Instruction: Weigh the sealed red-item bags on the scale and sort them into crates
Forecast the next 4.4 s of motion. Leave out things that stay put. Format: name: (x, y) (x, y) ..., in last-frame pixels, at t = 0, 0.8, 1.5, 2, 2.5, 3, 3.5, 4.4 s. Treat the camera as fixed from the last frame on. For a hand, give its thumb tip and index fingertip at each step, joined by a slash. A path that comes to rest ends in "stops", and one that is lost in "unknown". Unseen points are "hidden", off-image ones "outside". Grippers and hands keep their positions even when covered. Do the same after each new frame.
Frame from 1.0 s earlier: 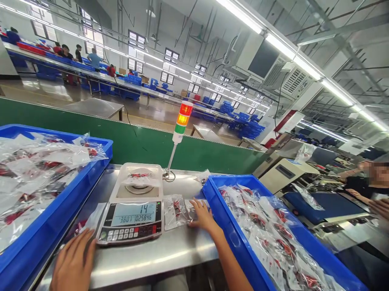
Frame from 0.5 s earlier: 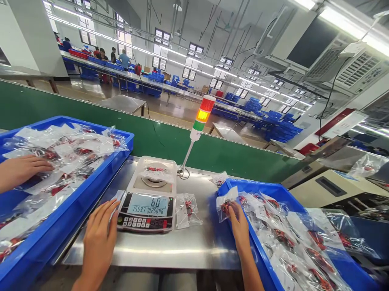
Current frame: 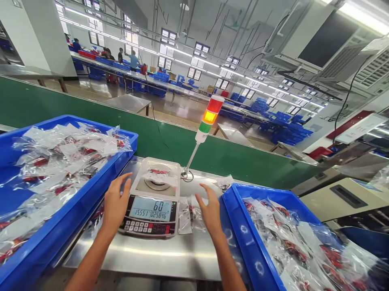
sealed bag of red parts: (200, 215) (200, 215) (200, 215) (200, 215) (200, 215) (209, 208) (194, 225) (194, 240)
left hand: (129, 184)/(131, 178) (139, 170)/(141, 167) (140, 170)/(142, 167) (139, 172)/(141, 169) (125, 178)/(128, 174) (130, 182)/(132, 176) (188, 239)/(187, 234) (183, 239)/(184, 248)
right hand: (202, 196)/(205, 188) (179, 175)/(180, 170) (180, 176)/(180, 172) (180, 177)/(180, 174) (203, 197)/(203, 196) (214, 219)/(212, 212) (204, 242)/(197, 234) (207, 243)/(201, 244)

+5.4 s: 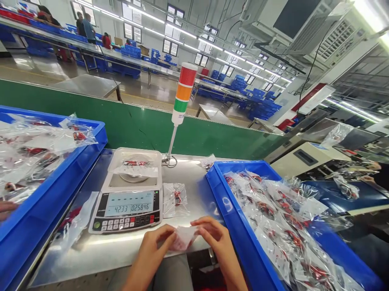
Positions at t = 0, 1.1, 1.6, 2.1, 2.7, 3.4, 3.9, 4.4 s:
sealed bag of red parts: (136, 167) (51, 154) (123, 176) (188, 194) (187, 202) (187, 202) (203, 197) hidden
sealed bag of red parts: (184, 238) (139, 171) (139, 171) (139, 171) (139, 171) (139, 171) (139, 171) (142, 168)
left hand: (177, 234)/(181, 236) (33, 150)/(40, 152) (120, 167)/(122, 170) (94, 168)/(99, 166) (110, 167)/(114, 162) (97, 172)/(101, 165) (104, 182)/(109, 174) (138, 167)/(143, 163)
right hand: (197, 227)/(194, 229) (154, 162)/(150, 160) (154, 184)/(154, 165) (197, 185)/(203, 179) (162, 167)/(158, 163) (182, 181)/(182, 174) (204, 205)/(207, 195) unknown

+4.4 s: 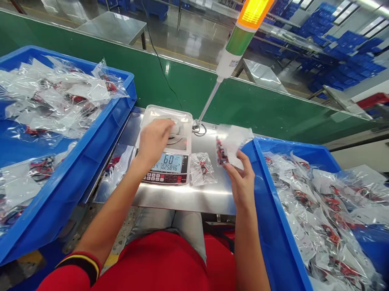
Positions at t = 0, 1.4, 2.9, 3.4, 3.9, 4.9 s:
sealed bag of red parts: hidden (162, 128) (161, 102) hidden hidden hidden
sealed bag of red parts: (202, 168) (202, 168) (202, 168) (202, 168) (202, 168) (174, 127)
sealed bag of red parts: (172, 129) (23, 95) hidden hidden hidden hidden
left hand: (169, 127)/(174, 124) (40, 99)/outside (142, 80)/(147, 83) unknown

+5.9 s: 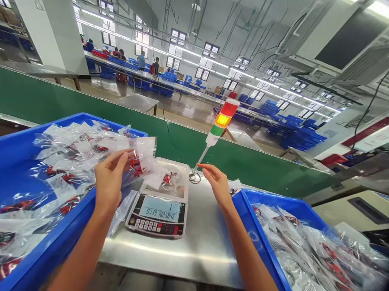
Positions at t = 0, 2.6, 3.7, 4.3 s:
sealed bag of red parts: hidden (166, 178) (166, 178) (138, 157)
sealed bag of red parts: hidden (263, 179) (237, 195) (179, 164)
left hand: (131, 152)/(132, 149) (159, 191)/(162, 180) (112, 168)/(97, 141) (124, 151)/(129, 150)
right hand: (202, 168)/(198, 167) (270, 185)/(268, 184) (242, 196)/(240, 193) (192, 172)/(186, 164)

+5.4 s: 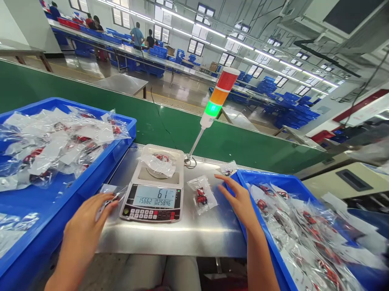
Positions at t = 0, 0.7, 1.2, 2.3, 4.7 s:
sealed bag of red parts: hidden (274, 195) (171, 148) (162, 166) hidden
sealed bag of red parts: hidden hidden hidden (280, 206) (163, 164)
right hand: (219, 185)/(215, 176) (275, 195)/(270, 198) (181, 155)/(174, 152) (282, 208)/(276, 200) (190, 158)/(183, 156)

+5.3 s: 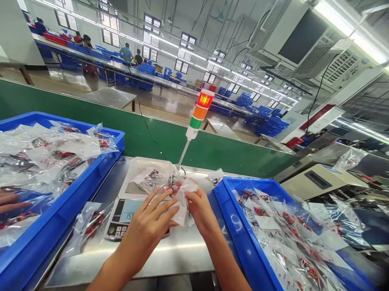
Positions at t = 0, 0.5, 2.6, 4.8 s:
sealed bag of red parts: (179, 196) (202, 196) (176, 225) (185, 253)
left hand: (173, 216)/(180, 209) (144, 194)/(149, 182) (158, 215)/(163, 211) unknown
right hand: (184, 190)/(183, 179) (212, 193)/(209, 183) (196, 211)/(187, 224) (197, 231)/(189, 246)

